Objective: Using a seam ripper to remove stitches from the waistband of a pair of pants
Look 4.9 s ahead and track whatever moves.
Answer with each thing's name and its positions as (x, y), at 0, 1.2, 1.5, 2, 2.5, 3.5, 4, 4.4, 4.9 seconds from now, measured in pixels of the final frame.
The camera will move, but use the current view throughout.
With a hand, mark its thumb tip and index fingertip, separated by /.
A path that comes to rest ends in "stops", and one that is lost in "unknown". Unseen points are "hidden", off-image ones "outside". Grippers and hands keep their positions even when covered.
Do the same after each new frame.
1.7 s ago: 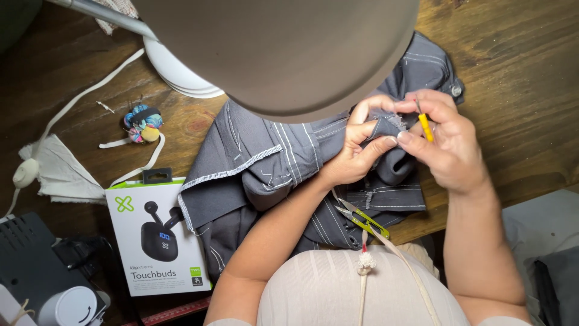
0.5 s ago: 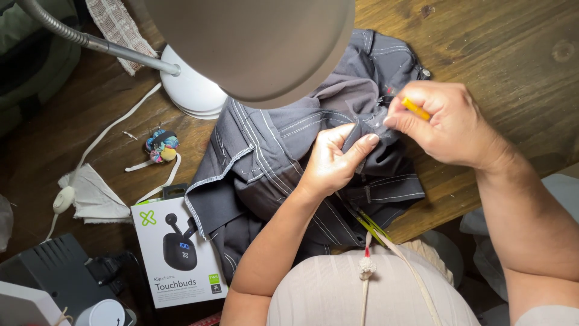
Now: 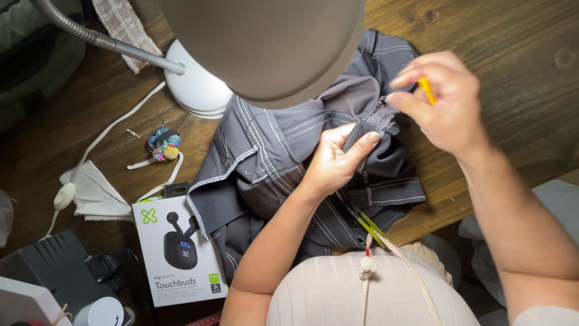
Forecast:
yellow seam ripper: (427, 91) (434, 122) (418, 158) (422, 157) (466, 117) stops
green thread snips on a cord: (367, 223) (367, 223) (367, 223) (367, 223) (367, 223) (414, 160) (407, 149) (410, 148) (405, 145)
left hand: (375, 135)/(369, 148) (376, 140)/(377, 137) (375, 139)/(378, 138) stops
right hand: (392, 94)/(399, 86) (416, 128)/(410, 116) (397, 148)/(393, 139) (402, 145)/(400, 139) (456, 104)/(466, 96) (403, 166)/(392, 154) (409, 143)/(408, 173) (407, 140)/(412, 171) (402, 135)/(408, 169)

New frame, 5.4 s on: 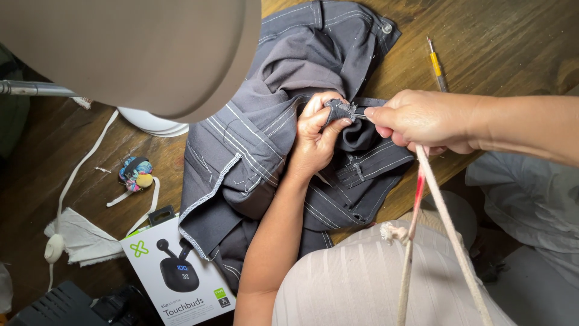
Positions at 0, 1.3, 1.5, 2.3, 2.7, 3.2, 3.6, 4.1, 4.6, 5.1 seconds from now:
green thread snips on a cord: (378, 116) (373, 118) (370, 119) (376, 128) (376, 130) (374, 127) (375, 129) (373, 127) (373, 131) (371, 133)
left hand: (350, 117)/(349, 112) (350, 118)/(352, 114) (348, 118)/(351, 113) (351, 121)/(355, 117) (350, 121)/(356, 117) (352, 125)/(357, 117) (352, 127)/(360, 121) (348, 114)/(355, 123) (345, 112)/(352, 115) (342, 111)/(352, 115)
right hand: (366, 110)/(388, 135) (364, 108)/(386, 133) (362, 111)/(382, 137) (365, 112)/(383, 142) (368, 112)/(381, 145) (366, 115)/(384, 143) (369, 116)/(383, 145) (369, 115)/(372, 144) (369, 110)/(373, 140) (369, 114)/(370, 144)

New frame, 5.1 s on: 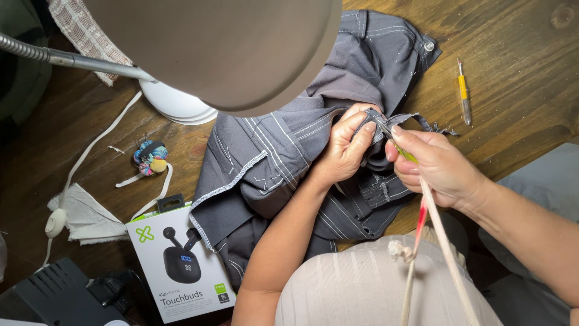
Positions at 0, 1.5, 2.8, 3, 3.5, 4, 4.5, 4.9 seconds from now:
gray pants with white stitching: (307, 144) (296, 151) (306, 150) (306, 149) (307, 148) (308, 149) (303, 145) (302, 145)
green thread snips on a cord: (401, 148) (403, 97) (405, 144) (407, 145) (409, 142) (406, 144) (411, 129) (410, 112)
left hand: (371, 122)/(379, 126) (376, 136)/(364, 143) (376, 134)/(375, 134) (376, 132)/(376, 134) (379, 131)/(379, 130) (380, 131)/(379, 132) (378, 137)/(377, 134) (376, 143)/(375, 144)
right hand: (394, 128)/(392, 157) (387, 118)/(381, 118) (404, 135)/(406, 168) (406, 139)/(413, 168) (404, 132)/(412, 166) (401, 134)/(411, 164) (384, 121)/(393, 131) (391, 109)/(397, 118)

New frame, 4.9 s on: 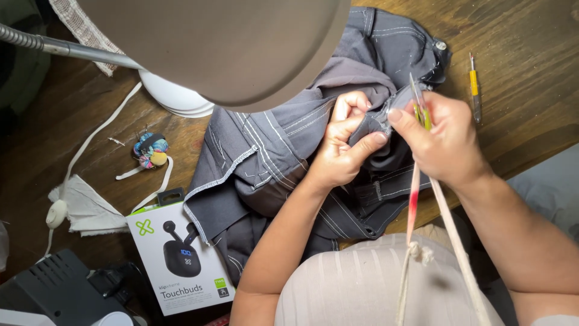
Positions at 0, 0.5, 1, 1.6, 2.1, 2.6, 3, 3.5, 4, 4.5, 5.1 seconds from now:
gray pants with white stitching: (307, 140) (306, 137) (308, 147) (309, 144) (309, 146) (316, 146) (319, 142) stops
green thread snips on a cord: (421, 109) (433, 114) (424, 124) (433, 103) (417, 144) (422, 147) (418, 150) (421, 158) stops
left hand: (384, 141)/(383, 141) (392, 133)/(386, 133) (390, 134)/(390, 139) (383, 135)/(387, 133) (383, 129)/(388, 126) (386, 131)/(392, 127) (389, 133)/(393, 131) (391, 138)/(393, 139) (390, 139)/(389, 141) (390, 138)/(389, 139) (389, 136)/(390, 136)
right hand: (400, 105)/(406, 115) (410, 105)/(426, 122) (402, 114)/(405, 115) (405, 110)/(414, 110) (415, 135)/(408, 168) (419, 136)/(416, 171) (412, 135)/(412, 169) (406, 138)/(414, 166) (406, 142)/(411, 164) (406, 135)/(407, 164) (407, 135)/(410, 165)

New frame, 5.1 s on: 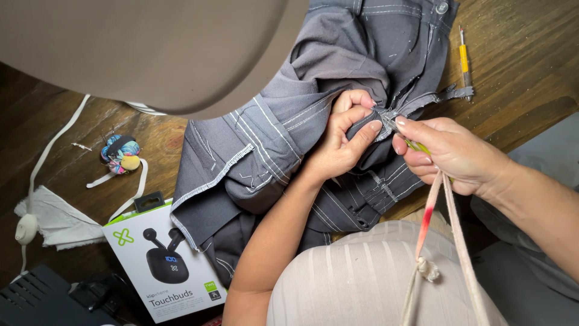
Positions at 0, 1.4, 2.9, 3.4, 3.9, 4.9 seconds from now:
gray pants with white stitching: (306, 132) (298, 131) (290, 129) (301, 123) (299, 135) (296, 136)
yellow seam ripper: (465, 62) (465, 62) (465, 62) (465, 62) (491, 87) (390, 80)
green thread snips on a cord: (412, 142) (387, 196) stops
left hand: (377, 123)/(378, 122) (378, 121)/(378, 118) (372, 125)/(371, 117) (373, 118)/(373, 122) (364, 119)/(374, 121) (361, 122)/(374, 121)
right hand: (396, 119)/(400, 151) (404, 144)/(413, 124) (376, 102)/(372, 111) (424, 85)/(435, 84) (503, 80)/(504, 72) (385, 89)/(372, 70)

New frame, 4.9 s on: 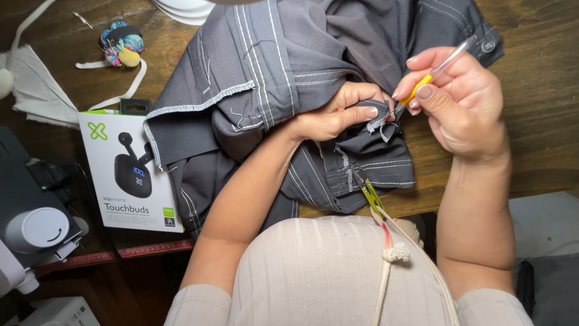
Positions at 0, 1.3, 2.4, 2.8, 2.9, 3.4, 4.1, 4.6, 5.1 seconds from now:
yellow seam ripper: (427, 80) (419, 75) (408, 93) (414, 120) (420, 121) (410, 129) (444, 112) (443, 152) (456, 94)
left hand: (379, 111)/(392, 117) (378, 113)/(389, 120) (377, 110)/(380, 117) (376, 110)/(386, 109) (378, 109)/(377, 110) (381, 117)/(375, 120) (385, 114)/(388, 109) (394, 113)/(390, 113) (395, 119)/(395, 117)
right hand: (418, 87)/(414, 63) (410, 74)/(413, 62) (400, 99)/(402, 94) (375, 126)/(396, 106) (383, 120)/(396, 108) (405, 103)/(395, 107) (414, 100)/(411, 94) (429, 158)/(431, 142) (414, 99)/(450, 91)

